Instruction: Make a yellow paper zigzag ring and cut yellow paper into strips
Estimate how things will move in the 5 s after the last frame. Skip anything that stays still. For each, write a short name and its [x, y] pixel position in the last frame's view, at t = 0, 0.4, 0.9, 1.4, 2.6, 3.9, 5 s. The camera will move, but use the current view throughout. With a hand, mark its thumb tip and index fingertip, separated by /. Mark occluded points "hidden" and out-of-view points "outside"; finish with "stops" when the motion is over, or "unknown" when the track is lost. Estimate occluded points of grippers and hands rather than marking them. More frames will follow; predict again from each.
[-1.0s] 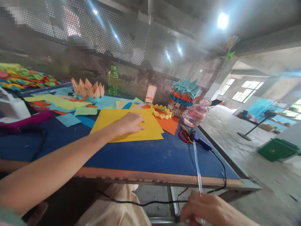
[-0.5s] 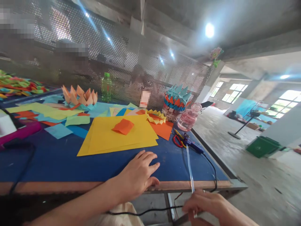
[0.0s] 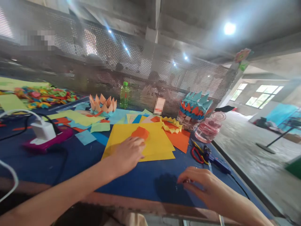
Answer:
small creased orange paper: [141, 133] [143, 134] [143, 128] [143, 131] [152, 138] [152, 141] [151, 141]
left hand: [144, 155]/[145, 151] [136, 138]/[143, 138] [138, 127]/[141, 128] [142, 130]/[141, 132] [168, 138]/[170, 141] [165, 142]/[163, 144] [163, 143]/[161, 145]
right hand: [185, 184]/[179, 186] [175, 167]/[171, 169] [177, 162]/[174, 165] [172, 150]/[170, 152] [170, 138]/[159, 143] [163, 143]/[166, 144] [167, 149]/[170, 154]

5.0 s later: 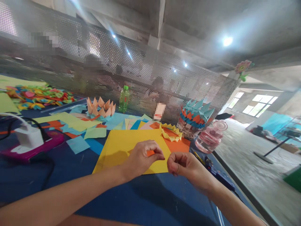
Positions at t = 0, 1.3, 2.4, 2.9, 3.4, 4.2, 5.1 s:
small creased orange paper: [150, 153] [149, 163] [148, 156] [147, 155] [146, 155] [145, 156] [140, 154]
yellow paper zigzag ring: [171, 132] [171, 132] [171, 132] [171, 132] [171, 132] [171, 132] [169, 124]
left hand: [164, 156]/[162, 159] [164, 160]/[159, 157] [163, 159]/[163, 157] [146, 153]/[147, 142] [145, 157]/[146, 143] [143, 157]/[145, 148] [138, 147]/[136, 131]
right hand: [169, 165]/[171, 170] [160, 155]/[161, 145] [160, 158]/[161, 149] [164, 150]/[169, 150] [163, 152]/[169, 144] [168, 149]/[168, 145] [172, 129]/[170, 129]

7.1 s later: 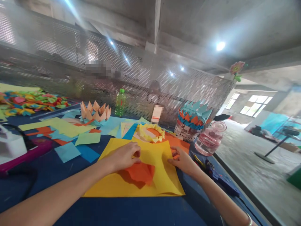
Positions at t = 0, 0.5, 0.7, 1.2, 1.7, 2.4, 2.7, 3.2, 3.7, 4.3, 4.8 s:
small creased orange paper: [141, 173] [140, 173] [141, 174] [142, 174] [142, 175] [141, 174] [141, 174] [141, 174] [141, 176] [135, 153] [126, 143]
yellow paper sheet: [137, 166] [137, 168] [137, 168] [137, 168] [137, 168] [137, 168] [137, 168] [137, 168] [139, 165] [154, 159] [156, 158]
left hand: [139, 160]/[137, 158] [138, 159]/[137, 158] [139, 160]/[138, 159] [139, 162]/[137, 161] [139, 162]/[137, 161] [139, 160]/[138, 160] [139, 160]/[138, 160] [140, 162]/[139, 160] [141, 166]/[139, 164] [134, 146]/[136, 145] [129, 138]/[127, 131]
right hand: [168, 160]/[169, 148] [165, 148]/[165, 140] [158, 144]/[154, 134] [161, 137]/[157, 134] [161, 158]/[165, 150] [167, 152]/[168, 146] [167, 155]/[170, 146] [167, 155]/[173, 143] [164, 158]/[161, 160] [174, 151]/[171, 152] [177, 150]/[175, 149]

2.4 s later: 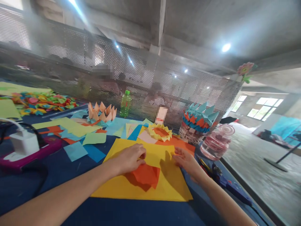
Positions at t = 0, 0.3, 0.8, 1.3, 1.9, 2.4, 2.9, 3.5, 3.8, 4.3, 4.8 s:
small creased orange paper: [146, 176] [146, 176] [146, 176] [146, 178] [140, 154] [132, 144] [134, 148] [139, 167] [142, 175] [141, 188] [152, 170]
yellow paper sheet: [143, 168] [143, 168] [143, 168] [145, 167] [160, 161] [162, 160] [165, 148] [162, 173] [165, 180] [166, 180] hidden
left hand: [144, 162]/[143, 161] [144, 162]/[143, 161] [145, 163]/[144, 162] [147, 167]/[145, 166] [140, 147]/[141, 146] [135, 139]/[132, 132] [141, 140]/[138, 142] [148, 150]/[145, 150] [153, 155]/[151, 157] [155, 156]/[153, 158] unknown
right hand: [173, 155]/[173, 149] [172, 157]/[175, 149] [173, 157]/[179, 145] [170, 161]/[167, 162] [180, 153]/[177, 155] [183, 152]/[181, 152] [187, 148]/[185, 146] [179, 154]/[176, 149] [159, 182]/[152, 166] [161, 188]/[150, 179] [162, 171]/[157, 165]

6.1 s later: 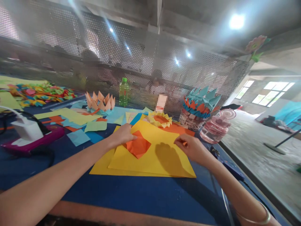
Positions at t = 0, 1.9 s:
right hand: [178, 143]/[175, 145] [219, 135]/[221, 131]

